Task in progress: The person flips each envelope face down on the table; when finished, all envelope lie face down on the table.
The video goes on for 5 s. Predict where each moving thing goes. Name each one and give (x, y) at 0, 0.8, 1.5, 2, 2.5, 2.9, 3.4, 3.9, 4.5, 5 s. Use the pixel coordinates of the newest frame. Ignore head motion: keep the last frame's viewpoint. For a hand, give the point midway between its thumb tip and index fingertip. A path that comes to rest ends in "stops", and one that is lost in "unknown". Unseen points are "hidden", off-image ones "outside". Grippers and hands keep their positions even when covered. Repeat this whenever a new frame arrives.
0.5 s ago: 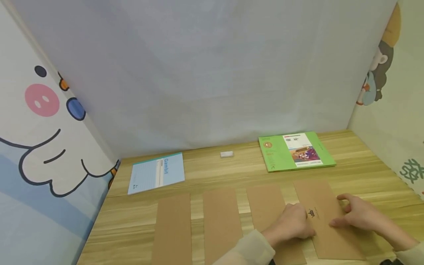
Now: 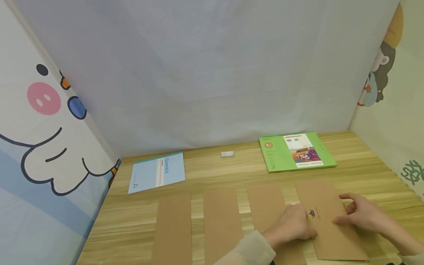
left hand: (304, 228) (308, 223) (310, 210) (311, 205) (316, 205) (318, 206) (310, 204) (302, 205) (299, 211) (302, 220)
right hand: (328, 202) (336, 198) (322, 199) (317, 205) (317, 206) (318, 205) (321, 206) (322, 207) stops

